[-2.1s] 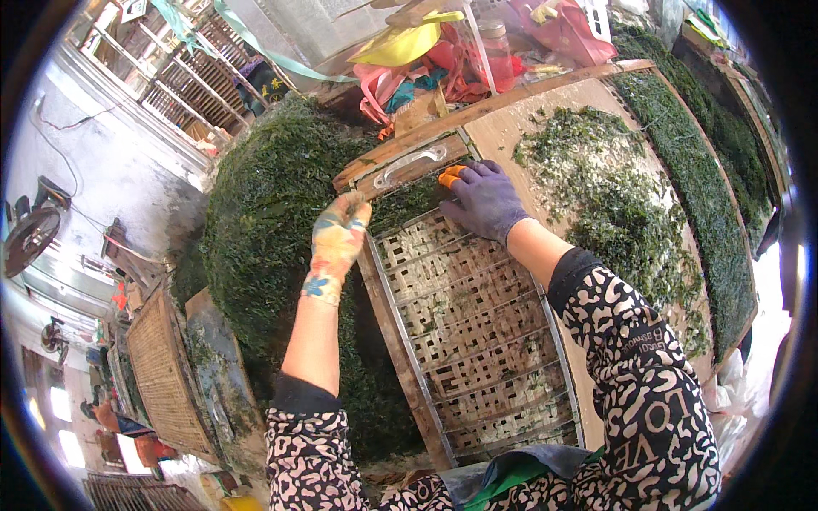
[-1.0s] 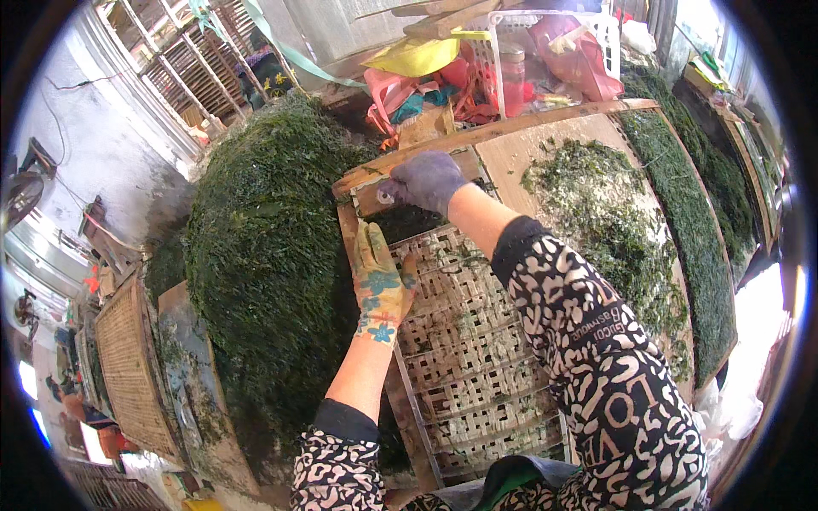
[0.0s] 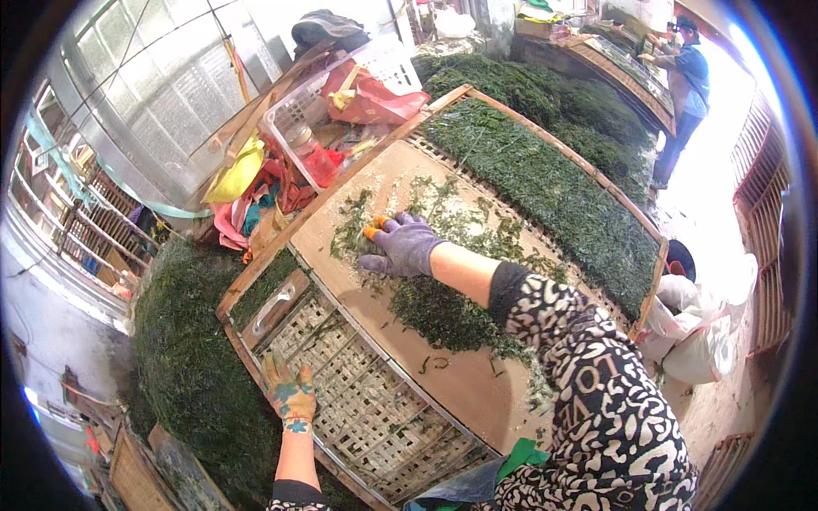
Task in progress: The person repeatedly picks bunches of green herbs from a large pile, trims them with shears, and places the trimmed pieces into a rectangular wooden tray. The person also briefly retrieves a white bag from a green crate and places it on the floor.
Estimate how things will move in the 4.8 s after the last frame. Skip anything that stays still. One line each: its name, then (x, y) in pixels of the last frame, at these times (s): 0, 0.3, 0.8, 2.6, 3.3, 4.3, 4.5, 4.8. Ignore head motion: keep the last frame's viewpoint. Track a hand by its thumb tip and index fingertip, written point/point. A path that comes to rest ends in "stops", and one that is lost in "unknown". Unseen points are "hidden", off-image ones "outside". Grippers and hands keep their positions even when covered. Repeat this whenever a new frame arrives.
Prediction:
bunch of long green strands: hidden hidden hidden (184, 472) (186, 476) hidden outside outside
left hand: (306, 366)/(276, 354) (303, 366)/(277, 356) (303, 369)/(274, 359) outside (228, 500)/(221, 485) unknown
right hand: (362, 256)/(372, 225) (453, 186)/(443, 160) (525, 121)/(535, 111) (183, 467)/(157, 453) (160, 458)/(129, 432) (210, 509)/(172, 479) outside (248, 485)/(252, 475)

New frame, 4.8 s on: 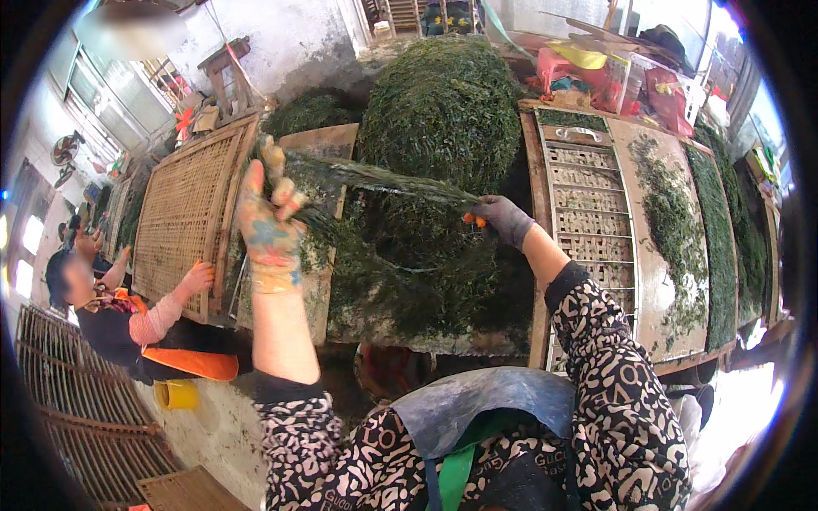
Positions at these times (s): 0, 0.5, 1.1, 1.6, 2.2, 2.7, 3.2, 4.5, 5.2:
bunch of long green strands: (364, 179) (386, 224) (361, 240) (374, 282) (331, 302) (506, 345) (592, 154) (574, 160) (569, 156)
left hand: (270, 166)/(291, 155) (321, 176)/(334, 176) (286, 209)/(302, 201) (309, 257)/(323, 254) (246, 331)/(256, 337) (511, 336)/(515, 344) (556, 175)/(546, 167) (568, 185)/(552, 158) (578, 178)/(570, 156)
right hand: (457, 211)/(454, 210) (444, 260)/(446, 251) (414, 256)/(404, 250) (437, 268)/(439, 264) (482, 213)/(488, 210) (496, 299)/(484, 315) (635, 127)/(628, 127) (672, 186)/(670, 182) (584, 161)/(577, 159)

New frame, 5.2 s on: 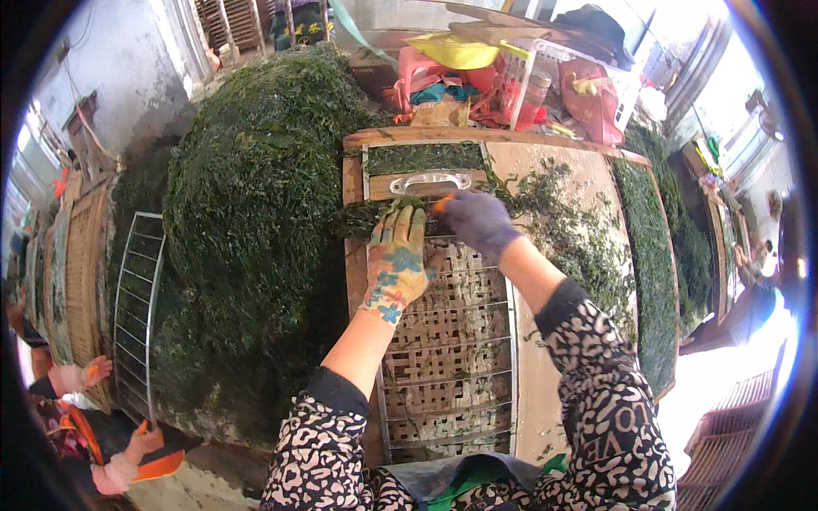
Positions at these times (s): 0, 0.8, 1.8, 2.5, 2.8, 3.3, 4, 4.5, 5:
left hand: (435, 247)/(420, 217) (455, 257)/(432, 225) (426, 247)/(399, 213) (487, 256)/(479, 228) (468, 248)/(464, 217) (409, 253)/(398, 215) (382, 242)/(375, 216) (401, 250)/(373, 210) (385, 202)/(376, 201)
right hand: (446, 219)/(436, 214) (364, 241)/(357, 212) (474, 220)/(467, 199) (491, 203)/(490, 193) (485, 212)/(486, 207) (496, 233)/(488, 209) (397, 237)/(396, 223) (462, 237)/(469, 210) (458, 237)/(466, 212)

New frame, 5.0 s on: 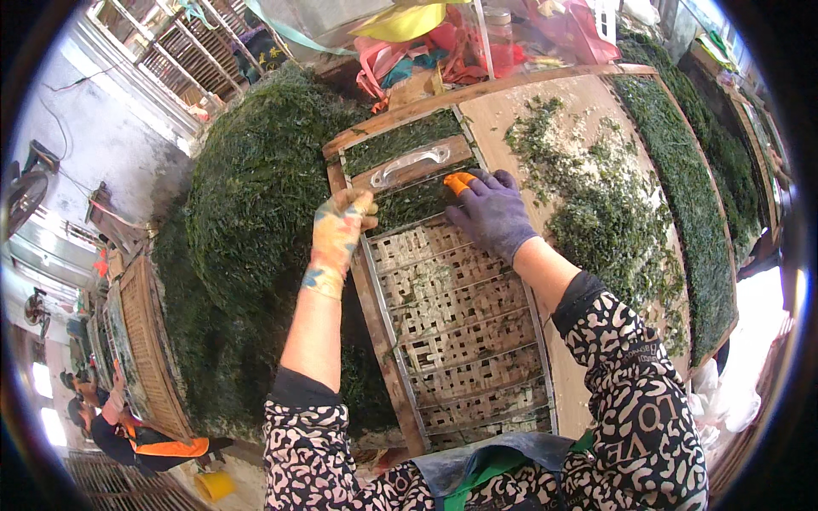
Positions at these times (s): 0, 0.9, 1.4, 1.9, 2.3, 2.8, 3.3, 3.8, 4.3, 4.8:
wooden block with metal handle: (410, 165) (428, 201) hidden hidden hidden hidden (416, 198) stops
bunch of long green strands: (414, 202) (414, 163) stops
bunch of long green strands: hidden hidden hidden hidden hidden hidden hidden (308, 315) (193, 331) (279, 353)
left hand: (368, 198)/(363, 199) (410, 247)/(382, 208) (367, 239)/(343, 210) (345, 318)/(327, 292) (403, 337)/(389, 303) (368, 346)/(351, 309) (346, 421)/(311, 397) (338, 411)/(308, 395) (263, 401)/(243, 380) (254, 358)/(263, 348)
right hand: (453, 211)/(457, 183) (395, 202)/(407, 202) (459, 306)/(479, 268) (483, 334)/(506, 298) (479, 334)/(502, 296) (491, 345)/(507, 321) (400, 368)/(397, 321) (318, 314)/(301, 292) (156, 296)/(130, 257) (300, 316)/(280, 270)

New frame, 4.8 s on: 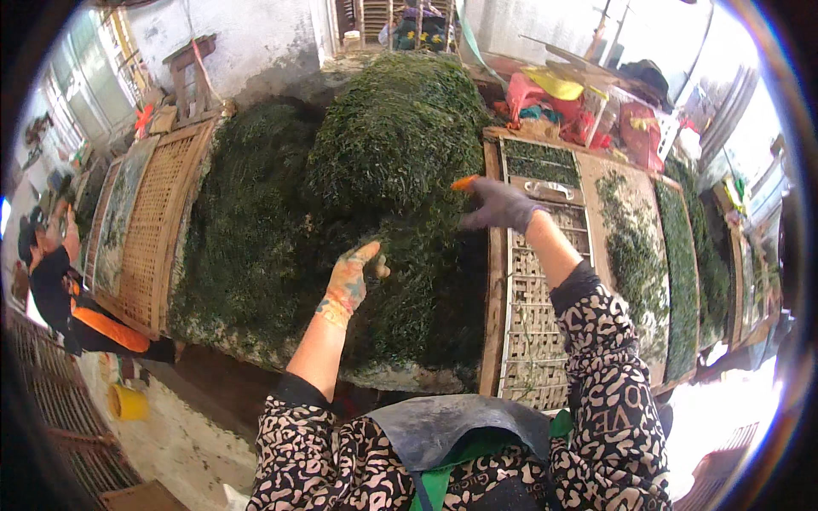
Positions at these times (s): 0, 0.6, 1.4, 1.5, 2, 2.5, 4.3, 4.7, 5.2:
bunch of long green strands: (403, 253) (313, 59) (361, 221) (370, 255) (333, 231) (251, 136) (531, 346) (559, 205) (514, 215)
right hand: (458, 224)/(450, 185) (426, 291)/(431, 279) (407, 225)/(404, 225) (376, 248)/(378, 239) (391, 301)/(383, 301) (442, 313)/(442, 296) (545, 288)/(527, 284) (606, 195)/(599, 197) (545, 223)/(540, 219)

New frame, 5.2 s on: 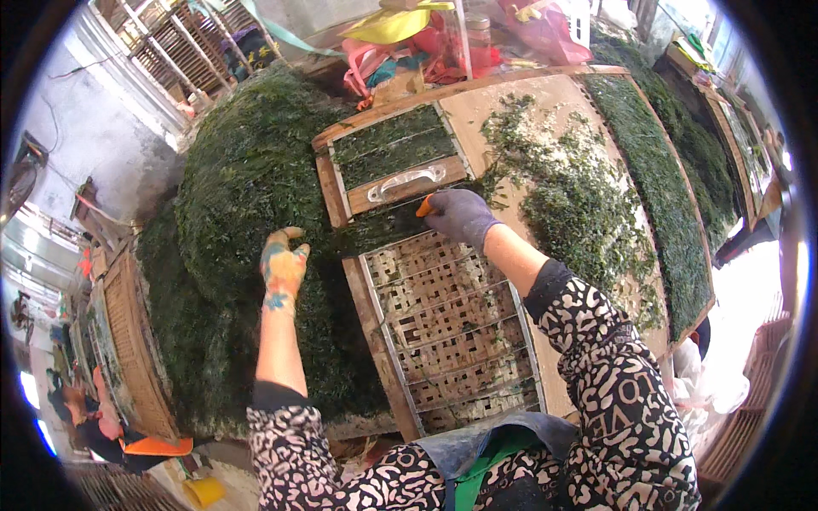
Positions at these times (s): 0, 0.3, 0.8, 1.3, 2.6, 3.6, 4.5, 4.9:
bunch of long green strands: (383, 229) (413, 215) (415, 214) (408, 217) (410, 215) stops
left hand: (311, 240)/(304, 222) (425, 249)/(395, 220) (429, 249)/(398, 219) (431, 248)/(406, 219) (444, 242)/(402, 230) (485, 231)/(463, 214) (422, 256)/(400, 231) (418, 252)/(400, 231)
right hand: (428, 218)/(424, 212) (481, 174)/(481, 163) (564, 154)/(561, 150) (428, 217)/(416, 211) (432, 209)/(427, 199) (506, 202)/(498, 178) (570, 136)/(560, 122) (456, 190)/(454, 186)

